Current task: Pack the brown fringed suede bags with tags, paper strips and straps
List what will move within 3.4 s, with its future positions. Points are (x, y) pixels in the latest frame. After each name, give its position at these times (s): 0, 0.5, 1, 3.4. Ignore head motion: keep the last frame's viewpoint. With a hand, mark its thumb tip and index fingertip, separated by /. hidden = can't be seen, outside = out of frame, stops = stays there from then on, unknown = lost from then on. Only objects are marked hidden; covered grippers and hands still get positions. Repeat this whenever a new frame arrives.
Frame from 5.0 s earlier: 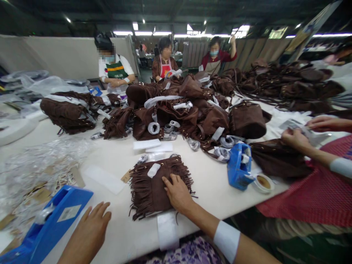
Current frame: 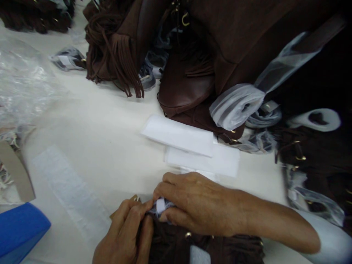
brown fringed suede bag: (184, 248) hidden hidden (182, 260)
right hand: (165, 217)/(156, 203) (166, 218)/(158, 209) (169, 217)/(161, 209) (171, 209)/(166, 208)

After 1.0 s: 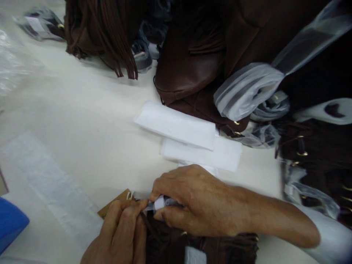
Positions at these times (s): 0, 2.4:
right hand: (165, 214)/(155, 205) (166, 206)/(162, 203)

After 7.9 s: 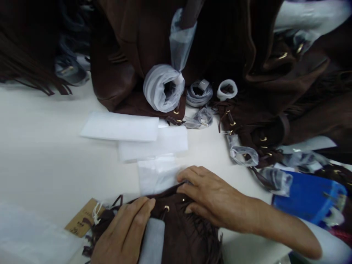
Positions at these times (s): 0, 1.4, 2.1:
brown fringed suede bag: (162, 233) outside (169, 249)
left hand: (142, 227)/(154, 204) (144, 248)/(156, 237) (155, 237)/(156, 220)
right hand: (189, 208)/(179, 194) (193, 256)/(165, 263) (187, 221)/(178, 205)

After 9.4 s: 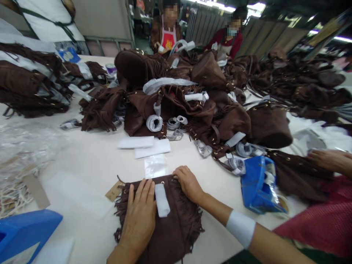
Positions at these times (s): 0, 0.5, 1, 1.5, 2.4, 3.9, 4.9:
brown fringed suede bag: (161, 219) (160, 223) (162, 228) (163, 228) (164, 231) (164, 238) (164, 238)
left hand: (151, 203)/(156, 187) (157, 208)/(157, 188) (158, 208)/(159, 189) (158, 208)/(159, 189) (162, 208)/(162, 188) (168, 263)/(167, 249) (165, 255)/(169, 235)
right hand: (177, 180)/(174, 180) (179, 179)/(172, 177) (180, 180)/(171, 173) (183, 182)/(190, 182) (181, 186)/(178, 172) (177, 229)/(177, 208) outside/(201, 243)

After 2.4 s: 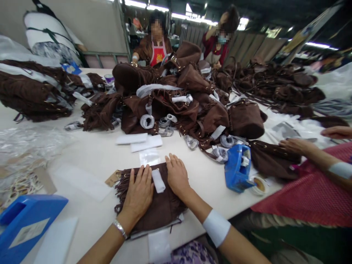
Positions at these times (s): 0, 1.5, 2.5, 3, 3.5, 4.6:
left hand: (152, 184)/(152, 169) (156, 221)/(155, 214) (154, 218)/(157, 203) (150, 208)/(162, 201) unknown
right hand: (169, 168)/(166, 157) (164, 201)/(165, 185) (192, 220)/(182, 205) (169, 216)/(160, 213) (172, 220)/(162, 217) (175, 228)/(162, 220)

